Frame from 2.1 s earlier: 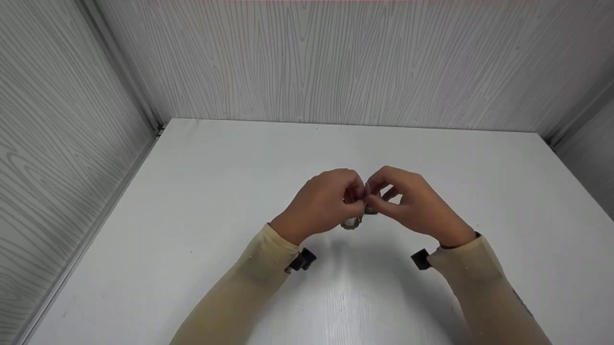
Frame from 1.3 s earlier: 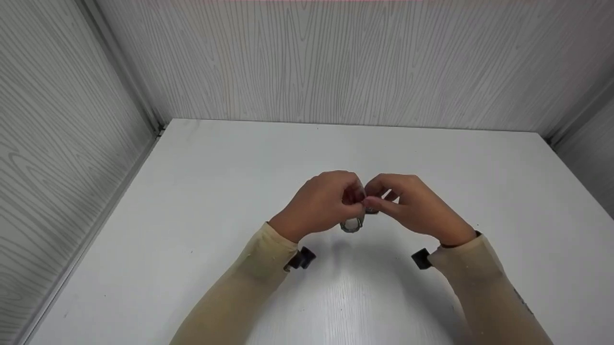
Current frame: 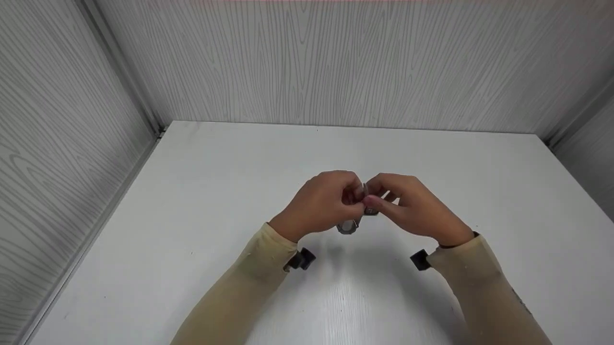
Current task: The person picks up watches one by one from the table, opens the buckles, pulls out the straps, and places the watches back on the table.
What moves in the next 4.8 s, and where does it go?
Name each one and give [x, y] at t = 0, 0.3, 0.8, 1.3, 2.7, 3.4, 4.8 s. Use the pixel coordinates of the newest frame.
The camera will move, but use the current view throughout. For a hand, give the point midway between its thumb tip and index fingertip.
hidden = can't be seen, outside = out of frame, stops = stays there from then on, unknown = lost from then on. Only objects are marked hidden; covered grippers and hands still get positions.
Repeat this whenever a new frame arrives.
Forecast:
gray-strap smartwatch: [352, 219] [353, 220] [357, 216] [358, 216] [361, 213] [361, 203] [357, 210]
left hand: [355, 200] [355, 200] [360, 193] [360, 193] [366, 189] [364, 185] [360, 190]
right hand: [359, 198] [358, 198] [364, 191] [362, 190] [363, 187] [364, 182] [363, 189]

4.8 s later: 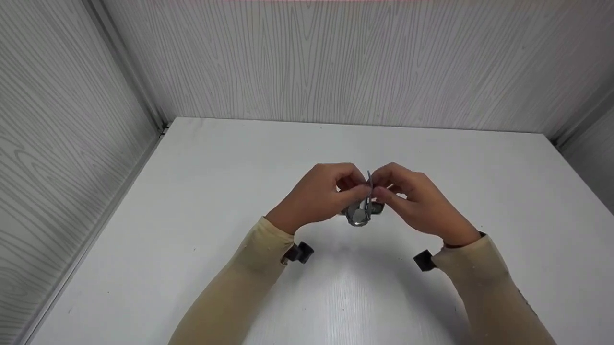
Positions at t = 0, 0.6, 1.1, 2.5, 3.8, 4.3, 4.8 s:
left hand: [363, 187] [358, 189] [363, 186] [365, 192] [363, 177] [363, 180] [363, 172]

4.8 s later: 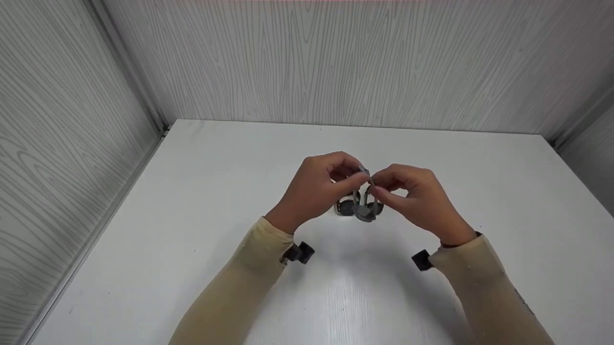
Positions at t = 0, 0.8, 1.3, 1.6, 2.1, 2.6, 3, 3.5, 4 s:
gray-strap smartwatch: [366, 202] [363, 203] [365, 202] [360, 200] [357, 200] [352, 204] [325, 201] [318, 208] [314, 201]
left hand: [362, 173] [362, 176] [357, 168] [355, 171] [352, 171] [342, 190] [322, 174] [310, 179] [303, 178]
right hand: [366, 185] [363, 184] [368, 183] [373, 176] [368, 180] [360, 185] [330, 174] [320, 182] [325, 167]

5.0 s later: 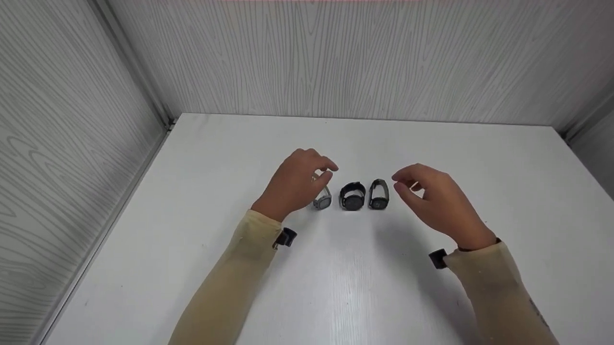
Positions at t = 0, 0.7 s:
left hand: [329, 168] [343, 192]

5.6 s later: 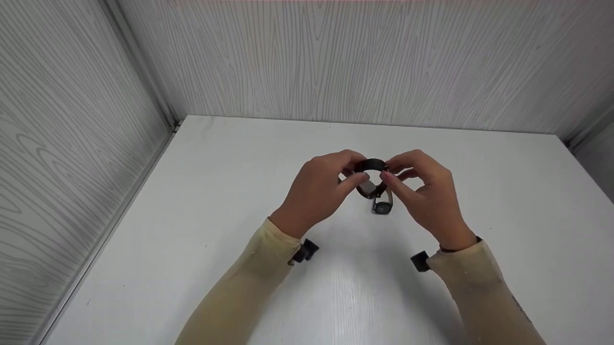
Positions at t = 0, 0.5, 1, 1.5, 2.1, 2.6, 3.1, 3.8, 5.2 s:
round black watch: [371, 178] [369, 188] [371, 186] [372, 186] [372, 190] [370, 196] [371, 199] [370, 200] [369, 204]
left hand: [364, 167] [368, 173] [369, 179] [368, 178] [365, 179] [362, 185] [363, 187] [359, 190] [358, 193]
right hand: [379, 167] [373, 171] [373, 178] [374, 179] [374, 181] [371, 185] [372, 186] [372, 188] [368, 190]

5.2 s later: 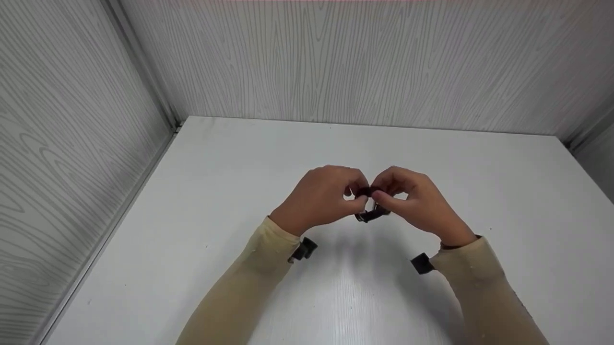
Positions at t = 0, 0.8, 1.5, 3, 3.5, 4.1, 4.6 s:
round black watch: [369, 204] [368, 199] [366, 204] [363, 193] [372, 189] [368, 201] [366, 205]
left hand: [358, 193] [359, 187] [362, 196] [365, 188] [370, 184] [373, 187] [371, 190]
right hand: [368, 189] [368, 186] [361, 192] [367, 186] [383, 179] [379, 186] [376, 187]

